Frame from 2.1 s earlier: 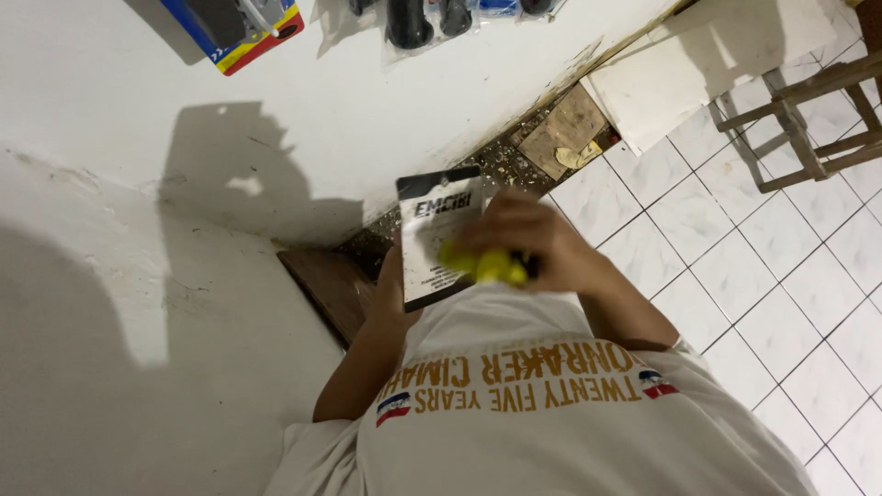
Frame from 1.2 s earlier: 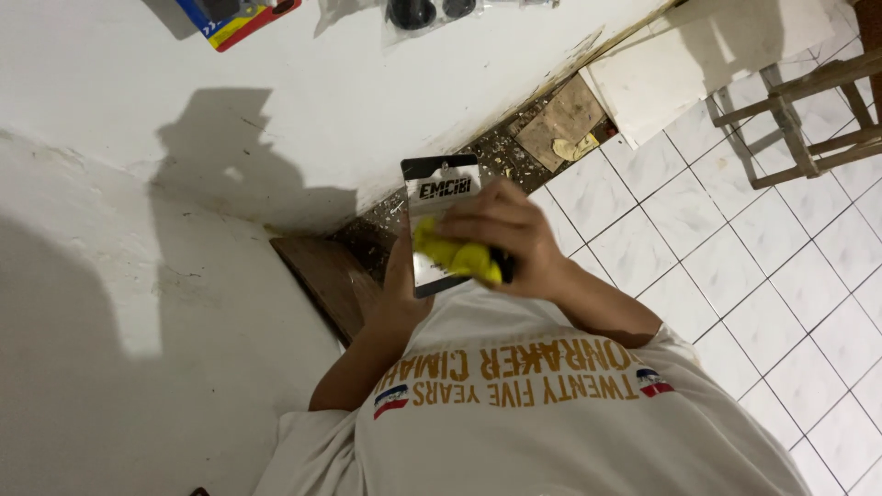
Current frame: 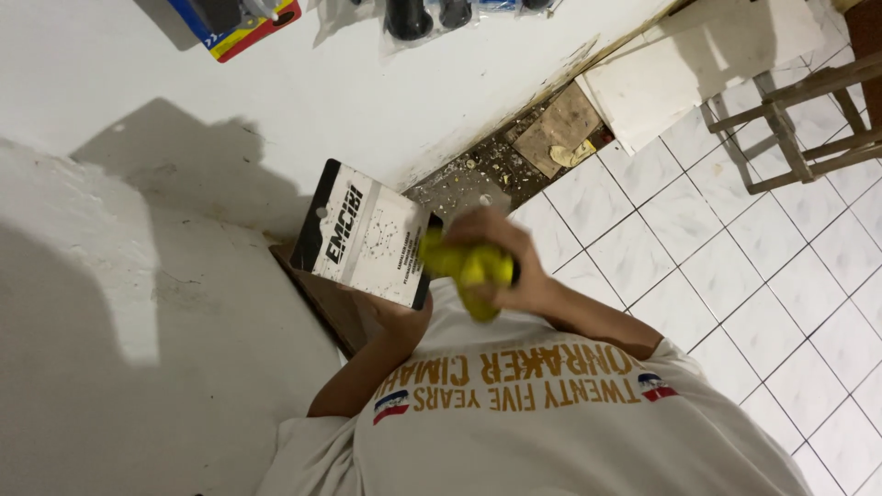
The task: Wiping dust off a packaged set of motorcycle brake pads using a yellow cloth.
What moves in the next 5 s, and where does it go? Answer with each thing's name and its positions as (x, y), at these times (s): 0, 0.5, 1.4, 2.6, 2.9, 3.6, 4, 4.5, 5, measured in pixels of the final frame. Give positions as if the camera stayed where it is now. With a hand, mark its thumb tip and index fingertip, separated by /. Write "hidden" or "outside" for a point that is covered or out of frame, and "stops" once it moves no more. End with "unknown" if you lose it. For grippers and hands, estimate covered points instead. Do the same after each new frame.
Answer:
EMCIBI brake pad package: (369, 236) (375, 231) (415, 250) (447, 253) (447, 267) (463, 272) (467, 251) (436, 257) (430, 259)
yellow cloth: (471, 269) (457, 313) (491, 232) (511, 228) (505, 239) (511, 256) (489, 293) (494, 246) (507, 236)
left hand: (404, 362)/(416, 331) (414, 394)/(413, 354) (458, 284)/(447, 247) (439, 278)/(446, 237) (427, 282)/(444, 231) (447, 284)/(473, 243) (440, 280)/(467, 244) (416, 268)/(439, 249) (412, 254)/(436, 244)
right hand: (459, 285)/(454, 245) (453, 316)/(438, 271) (474, 258)/(474, 215) (492, 232)/(501, 198) (490, 250)/(496, 212) (491, 278)/(489, 217) (475, 309)/(473, 251) (481, 247)/(486, 231) (502, 251)/(494, 202)

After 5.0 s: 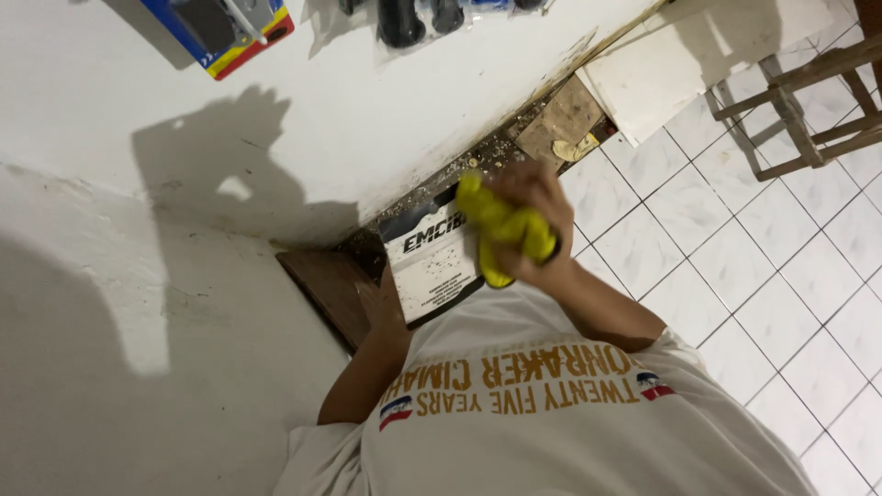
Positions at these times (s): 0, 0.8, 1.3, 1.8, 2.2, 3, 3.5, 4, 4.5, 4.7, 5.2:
EMCIBI brake pad package: (433, 256) (455, 255) (458, 251) (449, 251) (448, 250) (432, 244) (438, 248) (433, 254) stops
yellow cloth: (503, 230) (474, 291) (453, 322) (476, 258) (487, 248) (488, 249) (510, 239) (516, 251) (522, 245) (516, 250) (507, 247)
left hand: (415, 252)/(438, 241) (446, 280)/(442, 255) (462, 297)/(461, 242) (425, 245)/(455, 244) (445, 273)/(449, 247) (400, 269)/(413, 238) (379, 249)/(406, 225) stops
right hand: (497, 245)/(489, 196) (474, 296)/(463, 264) (447, 323)/(442, 296) (470, 279)/(464, 245) (473, 271)/(472, 247) (483, 269)/(479, 235) (499, 269)/(492, 218) (507, 274)/(494, 225) (510, 267)/(500, 220) (502, 271)/(495, 226) (498, 270)/(494, 225)

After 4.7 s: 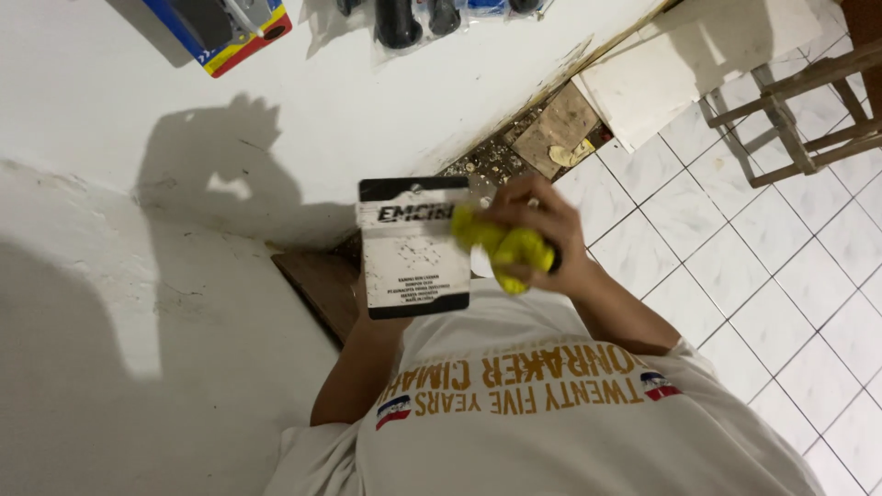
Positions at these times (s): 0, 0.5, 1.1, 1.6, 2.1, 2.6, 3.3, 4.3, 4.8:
EMCIBI brake pad package: (415, 247) (417, 252) (416, 248) (425, 247) (432, 244) (443, 249) (443, 248) (440, 273) (446, 263)
yellow cloth: (504, 245) (496, 243) (480, 273) (472, 273) (467, 272) (475, 252) (456, 289) (469, 242) (486, 225)
left hand: (361, 244)/(391, 217) (365, 248)/(392, 220) (365, 255)/(395, 229) (406, 262)/(429, 237) (414, 260)/(437, 243) (413, 245)/(449, 247) (438, 276)/(442, 230) (452, 266)/(450, 239) (457, 303)/(424, 243)
right hand: (490, 266)/(483, 221) (486, 265)/(482, 220) (471, 296)/(470, 257) (461, 296)/(458, 255) (455, 290)/(451, 249) (463, 282)/(458, 233) (443, 297)/(441, 267) (459, 263)/(453, 216) (466, 246)/(466, 193)

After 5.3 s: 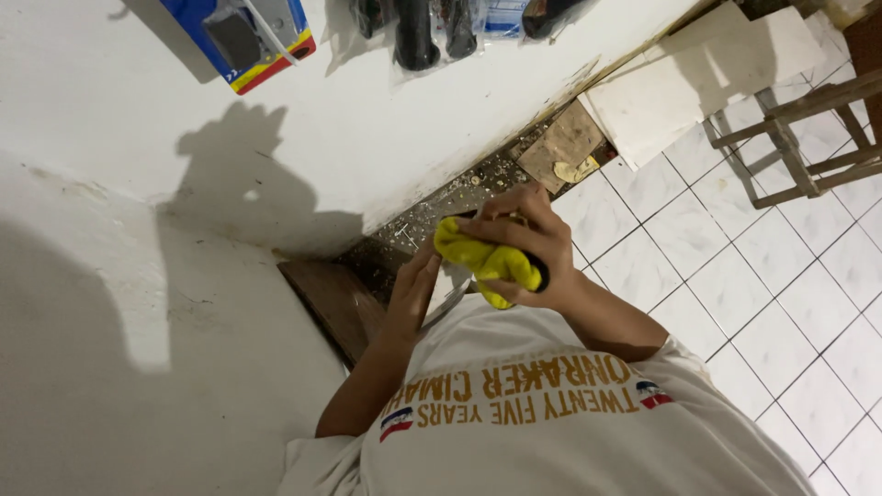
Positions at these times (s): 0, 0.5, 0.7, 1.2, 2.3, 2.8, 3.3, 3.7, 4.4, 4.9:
EMCIBI brake pad package: (451, 277) (451, 273) (454, 265) (444, 260) (443, 245) (424, 243) (400, 229) (394, 230) (411, 244) (414, 244)
yellow cloth: (488, 259) (488, 268) (498, 235) (485, 234) (496, 225) (485, 252) (471, 320) (473, 318) (495, 248) (481, 255)
left hand: (436, 259)/(449, 233) (432, 260)/(445, 238) (436, 272)/(440, 239) (456, 274)/(461, 246) (462, 284)/(456, 251) (445, 263)/(446, 220) (392, 257)/(406, 227) (415, 259)/(397, 232) (433, 269)/(417, 233) (408, 264)/(418, 227)
right hand: (487, 274)/(473, 220) (478, 286)/(469, 233) (479, 258)/(482, 214) (472, 248)/(472, 216) (474, 269)/(476, 228) (482, 254)/(480, 220) (474, 318)/(460, 280) (478, 316)/(461, 278) (476, 252)/(487, 227) (472, 256)/(479, 230)

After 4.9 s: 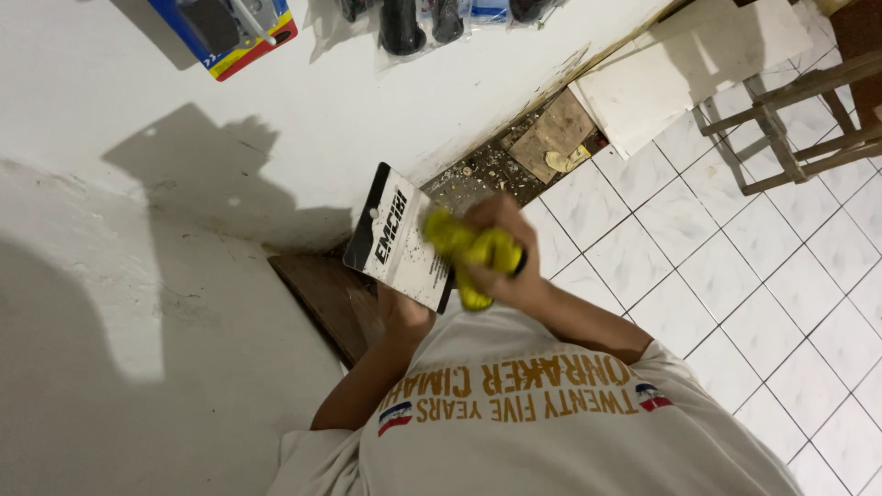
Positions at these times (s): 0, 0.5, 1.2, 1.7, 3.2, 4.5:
EMCIBI brake pad package: (405, 241) (425, 237) (436, 247) (432, 257) stops
yellow cloth: (473, 251) (464, 283) (495, 226) (478, 257) (486, 235) (477, 271)
left hand: (400, 261)/(409, 223) (450, 273)/(437, 244) (446, 276)/(446, 249) (435, 282)/(449, 253) (426, 271)/(448, 253) (423, 281)/(441, 258)
right hand: (464, 252)/(470, 225) (458, 275)/(466, 247) (484, 226)/(489, 195) (466, 243)/(476, 209) (467, 256)/(469, 221) (467, 250)/(474, 219)

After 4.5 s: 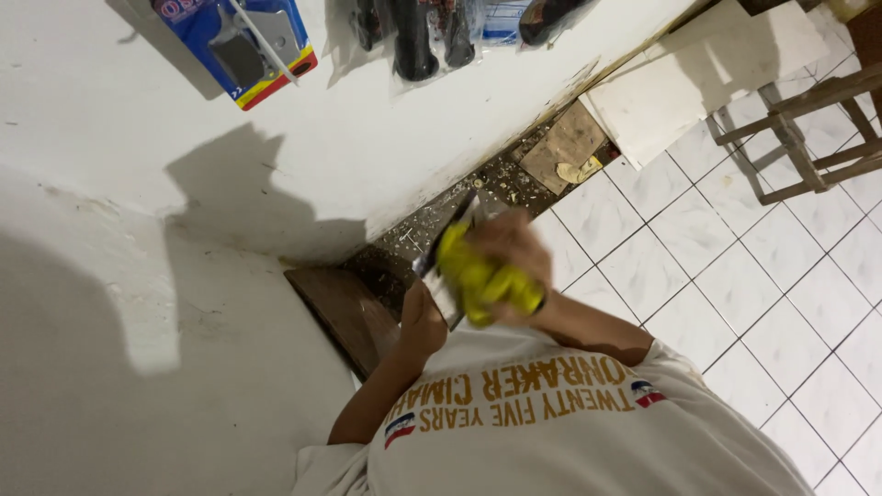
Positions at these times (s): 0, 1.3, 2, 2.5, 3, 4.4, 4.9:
EMCIBI brake pad package: (446, 267) (426, 245) (453, 251) (450, 247) (448, 257) stops
yellow cloth: (484, 278) (454, 310) (470, 303) (471, 284) (479, 277) (471, 295) (474, 307)
left hand: (431, 289)/(449, 265) (375, 265)/(442, 211) (410, 275)/(470, 256) (420, 280)/(455, 233) (418, 279)/(458, 220) (437, 281)/(455, 232) (409, 288)/(452, 228)
right hand: (474, 258)/(481, 227) (450, 316)/(439, 277) (466, 300)/(452, 259) (465, 301)/(453, 261) (468, 305)/(454, 269) (463, 315)/(452, 271) (468, 320)/(455, 269)

